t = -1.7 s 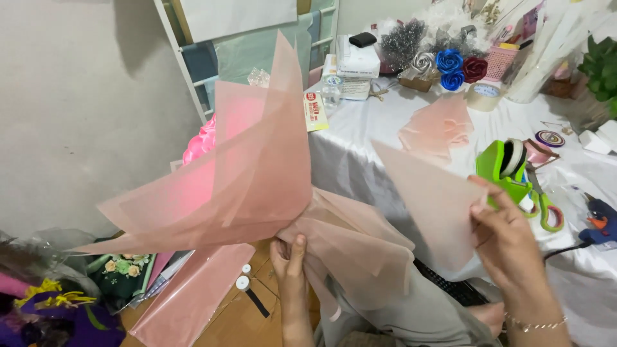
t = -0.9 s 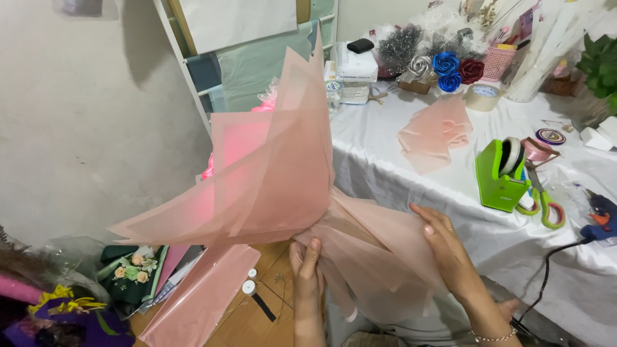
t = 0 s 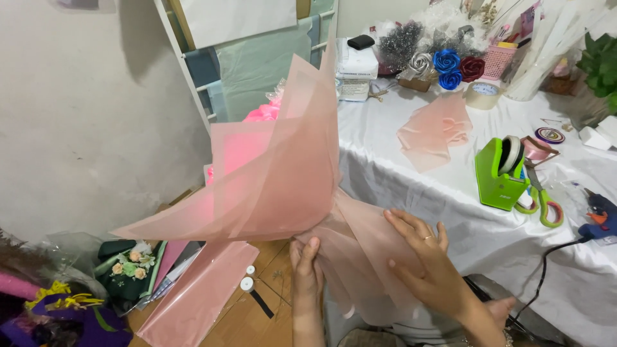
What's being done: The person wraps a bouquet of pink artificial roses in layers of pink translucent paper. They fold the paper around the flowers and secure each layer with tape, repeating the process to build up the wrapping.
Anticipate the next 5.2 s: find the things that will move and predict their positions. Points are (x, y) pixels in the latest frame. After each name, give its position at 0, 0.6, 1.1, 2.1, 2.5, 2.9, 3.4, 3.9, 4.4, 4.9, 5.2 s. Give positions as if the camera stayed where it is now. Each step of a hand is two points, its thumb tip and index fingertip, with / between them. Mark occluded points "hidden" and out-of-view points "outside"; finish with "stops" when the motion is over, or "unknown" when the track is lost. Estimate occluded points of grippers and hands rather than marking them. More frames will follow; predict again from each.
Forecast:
pink rose bouquet in translucent wrapping: (287, 183) (285, 179) (284, 176) (285, 176) (290, 178) (279, 180) (297, 188) (328, 182) (335, 177) (350, 183) (355, 186)
folded pink translucent paper sheet: (381, 253) (363, 261) (341, 258) (336, 258) (337, 263) (341, 260) (378, 293) (394, 297) (395, 298) (410, 304) (412, 300)
left hand: (315, 240)/(308, 243) (308, 239)/(303, 216) (295, 233)/(298, 234) (316, 232)/(291, 217) (329, 239)/(295, 216) (317, 235)/(281, 216) (326, 254)/(300, 222) (352, 247)/(331, 218) (357, 246)/(336, 217) (371, 247)/(344, 213) (374, 250)/(350, 220)
right hand: (391, 261)/(385, 216) (384, 274)/(355, 239) (357, 266)/(339, 236) (344, 274)/(333, 244) (346, 275)/(335, 243) (345, 282)/(336, 248) (533, 170)/(534, 161) (522, 161)/(537, 153) (511, 204)/(518, 205) (526, 198)/(531, 201) (508, 197)/(514, 206)

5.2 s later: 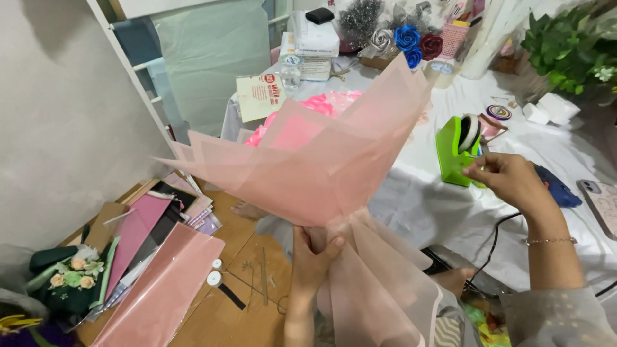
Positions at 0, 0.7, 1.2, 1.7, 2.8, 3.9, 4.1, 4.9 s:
pink rose bouquet in translucent wrapping: (318, 172) (334, 172) (332, 169) (327, 171) (346, 187) (342, 194) (334, 186) (280, 172)
folded pink translucent paper sheet: (381, 284) (379, 304) (380, 306) (374, 301) hidden hidden hidden hidden
strip of clear tape: (479, 159) (334, 233) (343, 230) (352, 226) hidden hidden hidden hidden
left hand: (341, 238)/(315, 207) (350, 239)/(323, 214) (352, 241)/(321, 214) (351, 239)/(316, 216) (338, 266)/(319, 216) (305, 239)/(303, 215) (304, 240)/(306, 230) (290, 233)/(260, 205)
right hand: (464, 173)/(469, 181) (343, 227)/(341, 236) (343, 234)/(359, 227) (338, 235)/(371, 215) (357, 237)/(353, 206) (352, 238)/(349, 210) (355, 238)/(342, 209) (310, 229)/(292, 194)

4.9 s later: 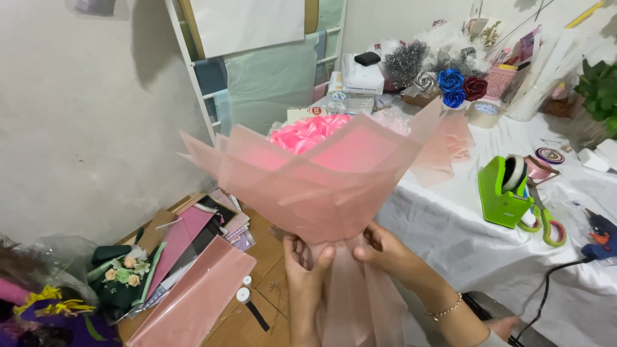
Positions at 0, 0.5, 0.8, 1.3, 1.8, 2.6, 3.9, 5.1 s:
pink rose bouquet in translucent wrapping: (328, 193) (320, 181) (311, 193) (270, 186) (271, 190) (270, 187) (283, 186) (261, 200)
folded pink translucent paper sheet: hidden hidden hidden (430, 150) (430, 150) (430, 149) (447, 191) (395, 271)
left hand: (332, 249)/(305, 222) (334, 253)/(319, 226) (330, 252)/(312, 225) (299, 242)/(295, 232) (299, 246)/(298, 243) (299, 242)/(296, 231) (311, 242)/(307, 233) (310, 246)/(266, 226)
right hand: (352, 245)/(336, 214) (354, 230)/(334, 225) (359, 227)/(339, 219) (415, 181)/(413, 172) (413, 173)/(414, 172) (420, 166)/(420, 153) (459, 229)/(469, 215) (419, 263)/(396, 223)

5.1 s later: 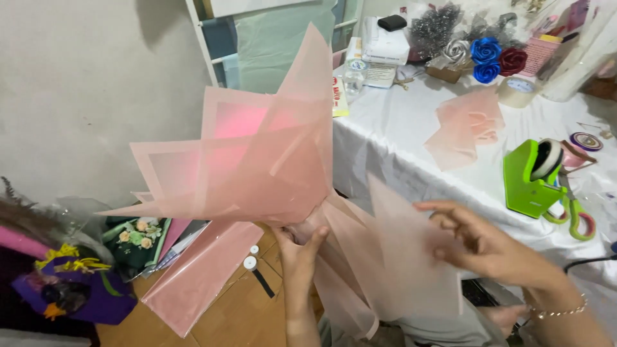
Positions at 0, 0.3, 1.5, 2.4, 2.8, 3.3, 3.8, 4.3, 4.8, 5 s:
pink rose bouquet in translucent wrapping: (275, 173) (269, 179) (265, 186) (278, 180) (282, 180) (281, 179) (282, 179) (268, 179) (265, 166) (282, 159)
folded pink translucent paper sheet: (413, 255) (385, 264) (370, 264) (375, 251) (376, 248) (376, 249) (370, 248) (379, 249) (375, 274) (382, 288)
left hand: (325, 225)/(278, 201) (328, 234)/(284, 209) (323, 232)/(289, 210) (360, 237)/(299, 213) (360, 234)/(300, 211) (352, 227)/(308, 213) (347, 225)/(307, 213) (334, 223)/(287, 213) (326, 242)/(298, 211) (331, 253)/(313, 222)
right hand: (440, 249)/(418, 205) (410, 256)/(391, 251) (365, 262)/(378, 258) (368, 245)/(383, 241) (370, 247)/(383, 240) (371, 255)/(383, 245) (366, 254)/(385, 245) (411, 258)/(406, 233) (571, 177)/(573, 176) (548, 172)/(558, 174)

